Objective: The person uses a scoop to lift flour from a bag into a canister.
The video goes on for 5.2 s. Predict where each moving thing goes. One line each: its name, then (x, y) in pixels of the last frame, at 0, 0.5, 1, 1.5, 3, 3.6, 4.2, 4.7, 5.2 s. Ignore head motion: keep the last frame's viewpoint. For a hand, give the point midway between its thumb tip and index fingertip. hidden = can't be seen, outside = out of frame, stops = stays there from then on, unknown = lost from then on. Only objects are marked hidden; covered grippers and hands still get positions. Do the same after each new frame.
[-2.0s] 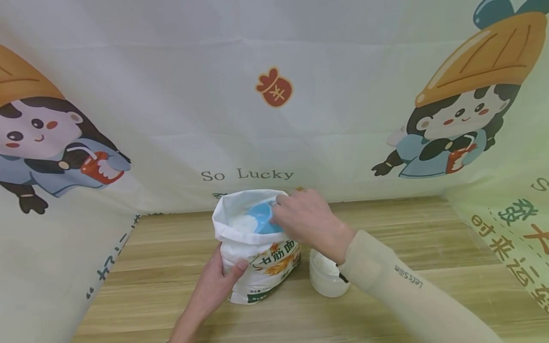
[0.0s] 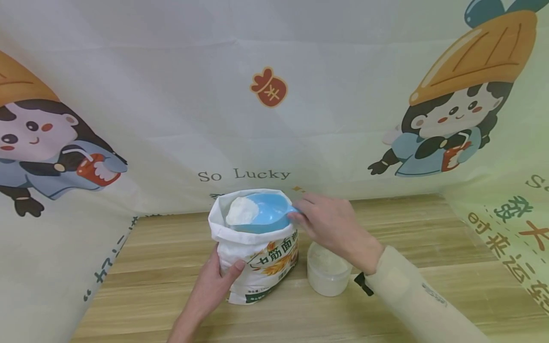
blue plastic scoop: (270, 212) (274, 209) (282, 201) (299, 198) (367, 227) (373, 245) (370, 246) (367, 246) (364, 246)
right hand: (285, 214) (289, 211) (299, 203) (315, 203) (378, 229) (382, 243) (379, 239) (373, 236) (368, 238)

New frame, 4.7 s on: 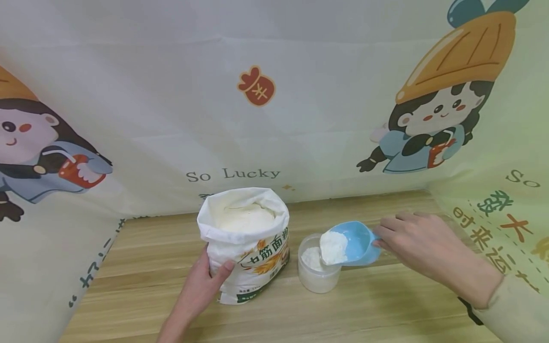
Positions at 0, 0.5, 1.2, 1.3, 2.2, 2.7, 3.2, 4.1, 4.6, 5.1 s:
blue plastic scoop: (356, 243) (354, 243) (348, 242) (348, 242) (341, 241) (341, 237) (345, 227) (306, 201) (276, 206) (273, 216)
right hand: (362, 233) (358, 235) (352, 233) (353, 231) (350, 227) (353, 224) (354, 221) (328, 203) (299, 204) (288, 211)

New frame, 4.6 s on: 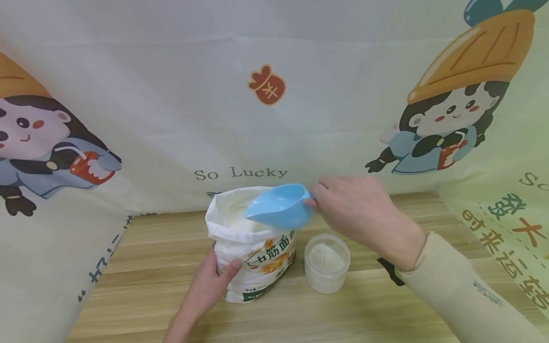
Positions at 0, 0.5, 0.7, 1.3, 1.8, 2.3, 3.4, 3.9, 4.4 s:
blue plastic scoop: (284, 206) (281, 215) (282, 215) (278, 222) (272, 221) (266, 217) (261, 216) (261, 213) (262, 211)
right hand: (307, 204) (296, 210) (298, 212) (301, 213) (290, 213) (281, 214) (272, 218) (273, 213) (276, 211)

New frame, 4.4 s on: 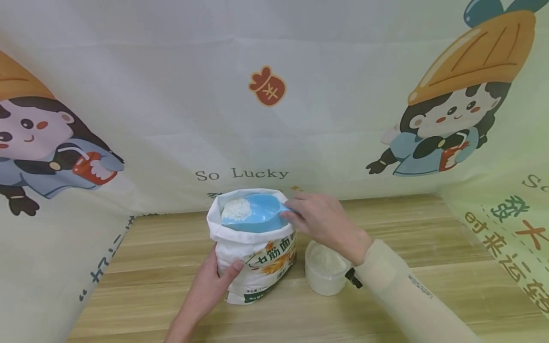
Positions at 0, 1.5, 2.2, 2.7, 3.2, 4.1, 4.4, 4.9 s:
blue plastic scoop: (262, 212) (284, 197) (314, 196) (333, 205) (354, 217) (369, 246) stops
right hand: (276, 212) (300, 199) (330, 202) (347, 211) (365, 221) (378, 243) stops

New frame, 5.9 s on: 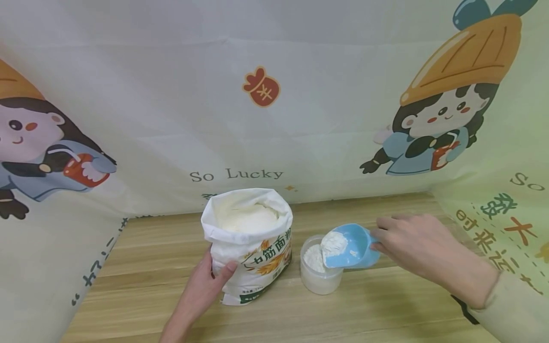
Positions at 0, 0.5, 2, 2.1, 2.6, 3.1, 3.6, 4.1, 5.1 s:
blue plastic scoop: (356, 246) (351, 245) (353, 225) (353, 220) (329, 202) (294, 200) (276, 210) (274, 218) (263, 221)
right hand: (361, 240) (354, 239) (370, 222) (370, 218) (350, 206) (319, 204) (297, 208) (292, 216) (278, 223)

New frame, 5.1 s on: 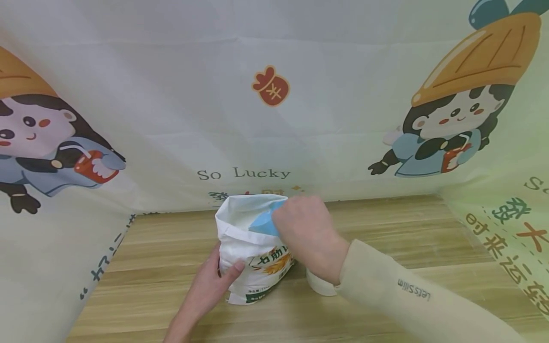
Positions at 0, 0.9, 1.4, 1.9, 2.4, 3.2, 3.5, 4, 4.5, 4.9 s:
blue plastic scoop: (269, 221) (259, 219) (260, 217) (260, 216) (263, 213) (276, 205) (281, 201) (292, 196) (307, 195) (332, 194)
right hand: (285, 223) (278, 214) (271, 217) (273, 219) (277, 216) (290, 205) (297, 204) (307, 201) (321, 202) (345, 203)

